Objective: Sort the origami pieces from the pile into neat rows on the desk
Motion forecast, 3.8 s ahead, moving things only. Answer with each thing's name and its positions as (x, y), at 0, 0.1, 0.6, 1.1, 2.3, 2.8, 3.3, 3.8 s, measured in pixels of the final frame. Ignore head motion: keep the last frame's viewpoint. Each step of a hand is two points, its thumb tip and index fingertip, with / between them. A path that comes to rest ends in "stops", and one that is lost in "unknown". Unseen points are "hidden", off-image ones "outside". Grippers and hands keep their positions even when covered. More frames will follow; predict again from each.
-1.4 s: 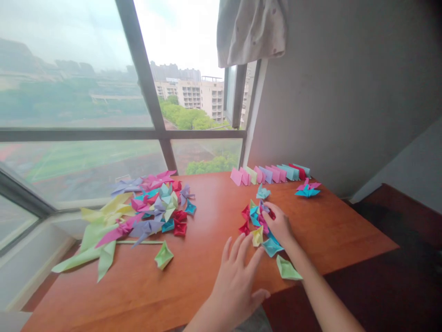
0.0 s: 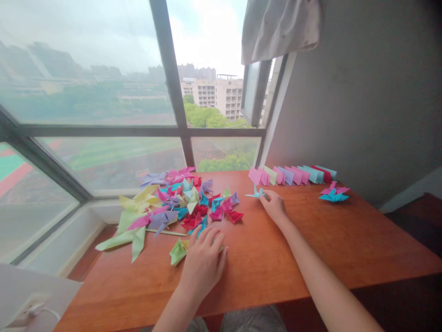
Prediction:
light blue paper crane: (257, 195) (253, 191) (207, 210) stops
turquoise paper crane: (334, 197) (334, 197) (334, 197) (328, 198) (199, 226) stops
bunch of pink and green paper planes: (262, 176) (262, 176) (262, 176) (262, 176) (261, 176) (259, 178) (218, 174) (171, 198)
left hand: (223, 247)/(227, 238) (231, 249)/(238, 243) (244, 247)/(253, 243) (244, 238)/(250, 235) (230, 261)/(242, 255) (230, 263)/(240, 263) stops
right hand: (262, 195)/(259, 193) (255, 192)/(252, 190) (292, 185)/(293, 178) (330, 192)/(331, 193) (262, 181)/(266, 173) (264, 177)/(262, 180) (228, 176)/(224, 174) (251, 178)/(251, 173)

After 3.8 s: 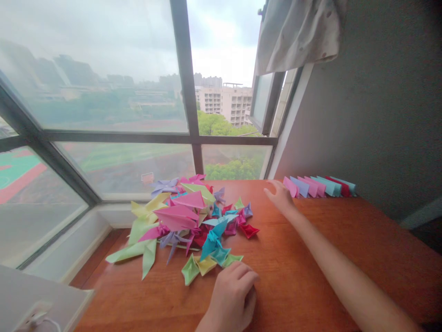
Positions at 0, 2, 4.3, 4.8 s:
pair of pink paper planes: (315, 187) hidden (171, 272) (171, 272)
pair of light blue paper planes: (331, 186) (331, 186) (302, 189) (236, 203)
left hand: (249, 288)/(260, 289) (250, 289)/(261, 289) (247, 272)/(257, 270) (202, 231)/(204, 223)

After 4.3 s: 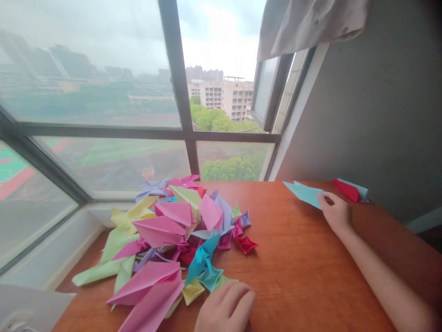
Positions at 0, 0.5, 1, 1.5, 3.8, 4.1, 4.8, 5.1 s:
bunch of pink and green paper planes: (171, 218) (170, 214) (171, 202) (176, 199) (165, 204) stops
pair of light blue paper planes: (307, 194) (229, 220) (216, 221) (213, 206) (179, 239) stops
red paper plane: (347, 191) (347, 191) (347, 191) (347, 191) (249, 219) (204, 245) (211, 239) (211, 239)
light blue paper plane: (359, 190) (359, 190) (359, 190) (359, 190) (249, 191) (196, 213) (203, 212) (203, 212)
left hand: (242, 305)/(254, 303) (187, 250)/(192, 239) (167, 219)/(171, 211) (177, 208)/(182, 196) (261, 321)/(268, 324) outside outside outside
right hand: (319, 195)/(318, 194) (254, 211)/(248, 208) (235, 207)/(227, 206) (219, 203)/(207, 199) (267, 211)/(254, 203) (208, 242)/(191, 240) (260, 250)/(252, 250) (258, 254)/(249, 247)

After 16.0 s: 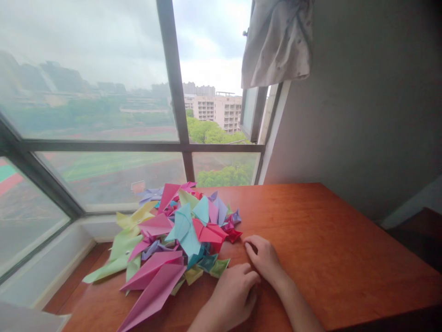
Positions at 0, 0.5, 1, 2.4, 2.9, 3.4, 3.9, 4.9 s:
light blue paper plane: (202, 210) (202, 210) (202, 210) (202, 210) (202, 210) (206, 203) (271, 237) (263, 278)
left hand: (252, 289)/(260, 290) (253, 290)/(262, 289) (250, 285)/(258, 284) (241, 275)/(244, 274) (245, 278)/(253, 271) unknown
right hand: (248, 244)/(242, 245) (248, 245)/(242, 245) (248, 244)/(242, 245) (248, 241)/(243, 242) (207, 220)/(208, 218) (216, 202)/(213, 205) (286, 238)/(282, 238) (264, 278)/(262, 284)

